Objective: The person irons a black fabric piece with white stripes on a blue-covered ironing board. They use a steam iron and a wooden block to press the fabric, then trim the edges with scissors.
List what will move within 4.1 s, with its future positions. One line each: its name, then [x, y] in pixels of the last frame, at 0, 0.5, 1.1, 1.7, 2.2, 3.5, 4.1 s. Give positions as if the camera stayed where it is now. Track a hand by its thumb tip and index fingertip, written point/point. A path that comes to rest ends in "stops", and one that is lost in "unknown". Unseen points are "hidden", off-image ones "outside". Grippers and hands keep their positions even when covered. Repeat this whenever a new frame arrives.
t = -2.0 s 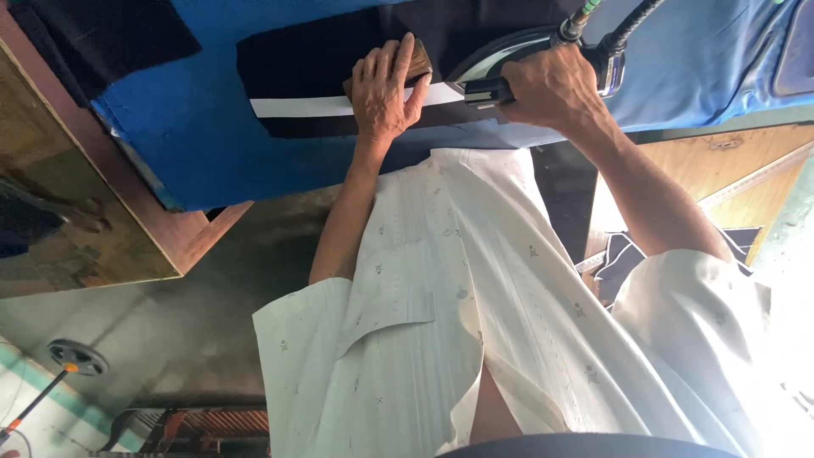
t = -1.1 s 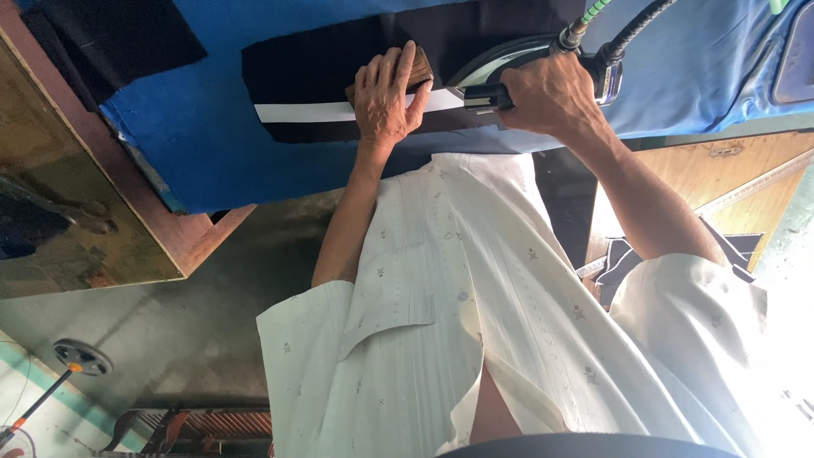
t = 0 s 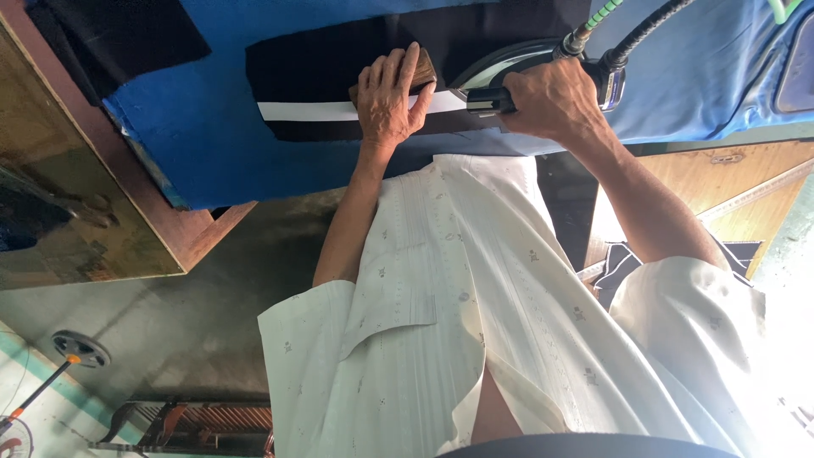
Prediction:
wooden pressing block: [402, 75] [397, 73] [367, 46] [367, 46] [368, 48] [363, 48] [393, 64]
left hand: [433, 84]/[414, 46] [428, 83]/[409, 43] [398, 49]/[367, 13] [397, 48]/[366, 14] [398, 49]/[366, 16] [394, 50]/[363, 15] [421, 79]/[401, 33]
right hand: [509, 105]/[533, 105] [511, 108]/[535, 105] [507, 103]/[534, 108] [510, 103]/[534, 105] [507, 102]/[532, 98] [507, 115]/[534, 122] [505, 113]/[529, 111]

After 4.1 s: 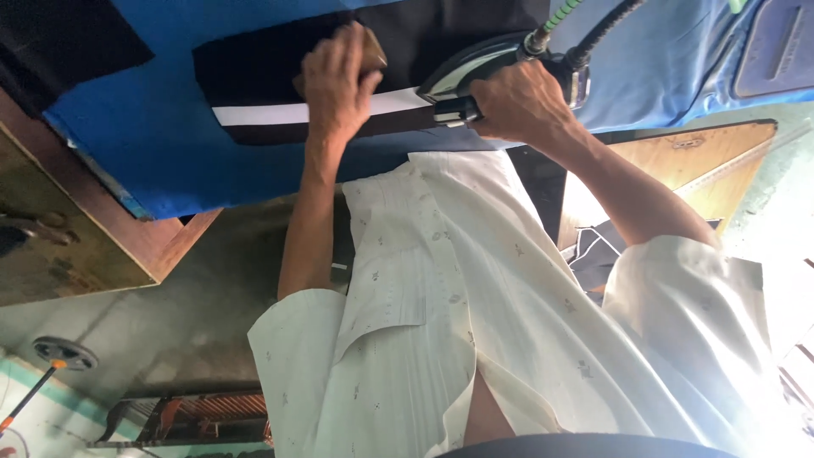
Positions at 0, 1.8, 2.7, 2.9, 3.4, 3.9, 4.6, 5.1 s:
steam iron: [504, 79] hidden [804, 68] [804, 68] hidden hidden hidden hidden
wooden pressing block: [351, 59] outside outside hidden hidden hidden hidden hidden
long white fabric strip: hidden outside outside [420, 8] [387, 71] [384, 68] stops
left hand: [382, 73]/[356, 26] [501, 24]/[522, 12] [395, 77]/[400, 98] [368, 137]/[375, 139] [233, 89]/[228, 110] [240, 88]/[237, 101] [328, 109]/[323, 83] [335, 109]/[331, 82]

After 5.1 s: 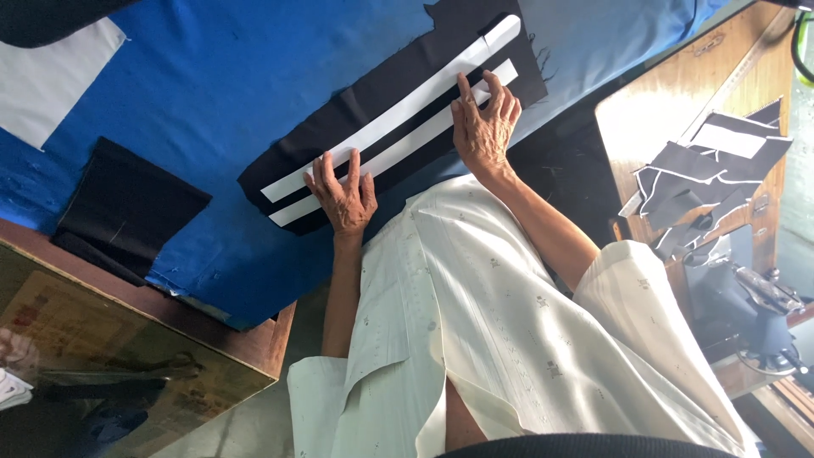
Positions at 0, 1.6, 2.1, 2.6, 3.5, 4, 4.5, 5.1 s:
steam iron: hidden hidden [753, 3] [544, 111] [493, 118] [471, 124] [455, 129] [472, 115]
long white fabric strip: [397, 116] [386, 125] [388, 123] [392, 125] [387, 126] [382, 130] [377, 137] [383, 131]
left hand: [367, 172]/[354, 152] [413, 154]/[400, 129] [416, 151]/[402, 125] [417, 154]/[402, 128] [418, 151]/[406, 127] [412, 154]/[403, 131] [398, 164]/[384, 145] [365, 182]/[348, 168]

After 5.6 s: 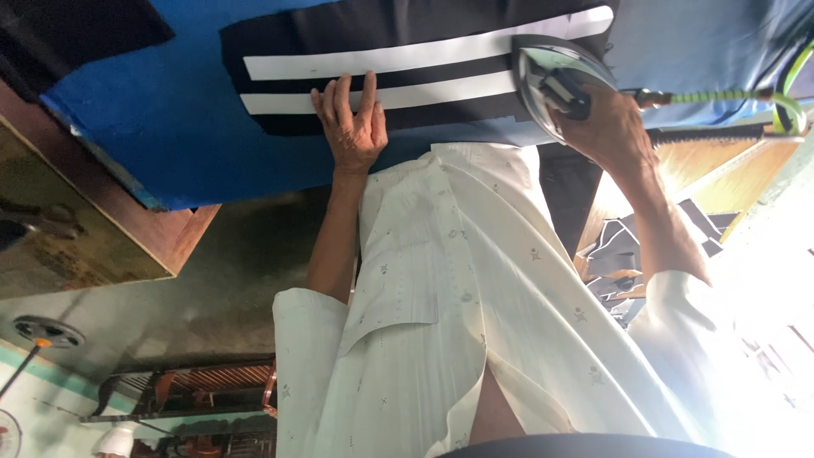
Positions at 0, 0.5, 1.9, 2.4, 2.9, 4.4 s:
steam iron: [570, 92] [488, 86] [487, 53] stops
long white fabric strip: [430, 53] [406, 65] [337, 71] stops
right hand: [548, 105]/[561, 106] [483, 123]/[490, 114] [478, 90]/[494, 76] [482, 95]/[496, 77] [481, 99]/[497, 81] [483, 99]/[500, 82]

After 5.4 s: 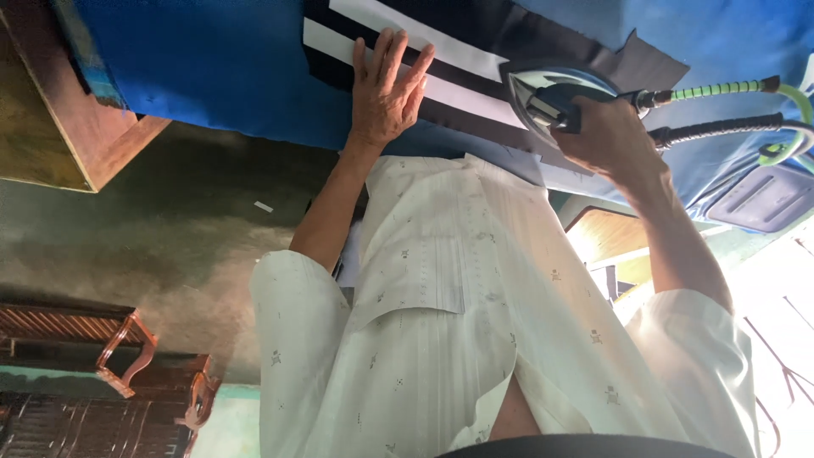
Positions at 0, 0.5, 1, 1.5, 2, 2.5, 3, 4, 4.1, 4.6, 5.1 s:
steam iron: [575, 109] [517, 77] [523, 77] [521, 76] [520, 76] [517, 73] [517, 77] [527, 77] stops
left hand: [424, 76]/[431, 49] [419, 73]/[423, 46] outside [426, 85]/[430, 61] [399, 70]/[396, 36] [389, 63]/[384, 24] [327, 26]/outside [357, 8]/outside stops
right hand: [562, 125]/[565, 122] [509, 114]/[520, 103] [508, 115]/[521, 104] [510, 113]/[521, 100] [505, 118]/[520, 103] [499, 116]/[522, 106] [508, 118]/[523, 105] [493, 119]/[517, 103] [497, 117]/[516, 101] [493, 115]/[518, 103] [480, 119]/[527, 118]

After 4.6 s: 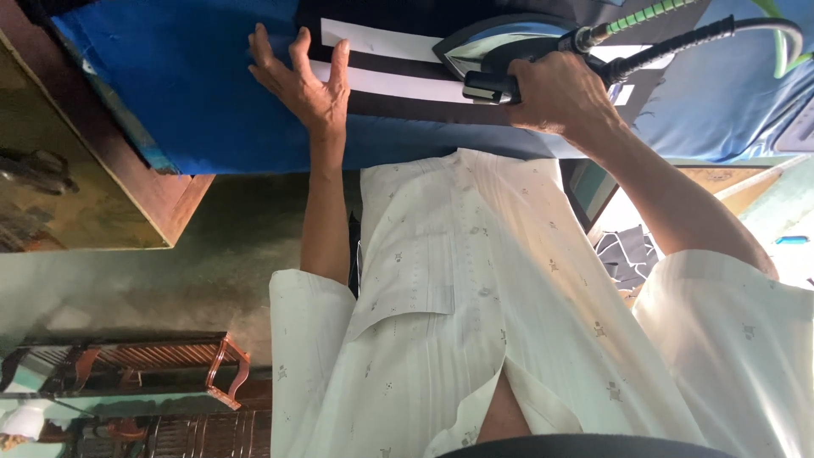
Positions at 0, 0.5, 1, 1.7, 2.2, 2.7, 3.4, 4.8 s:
steam iron: [519, 59] [518, 61] [557, 77] [443, 46] [430, 55] stops
left hand: [345, 41]/[307, 31] [344, 42]/[307, 32] [341, 44]/[306, 37] [343, 38]/[310, 32] [320, 42]/[287, 34] [320, 40]/[287, 32] [311, 42]/[284, 30] [296, 40]/[320, 40]
right hand: [494, 106]/[519, 87] [481, 114]/[530, 101] [541, 103]/[552, 89] [427, 89]/[437, 77] [423, 98]/[433, 79] [421, 97]/[438, 81] [419, 97]/[439, 79] [428, 103]/[438, 83]

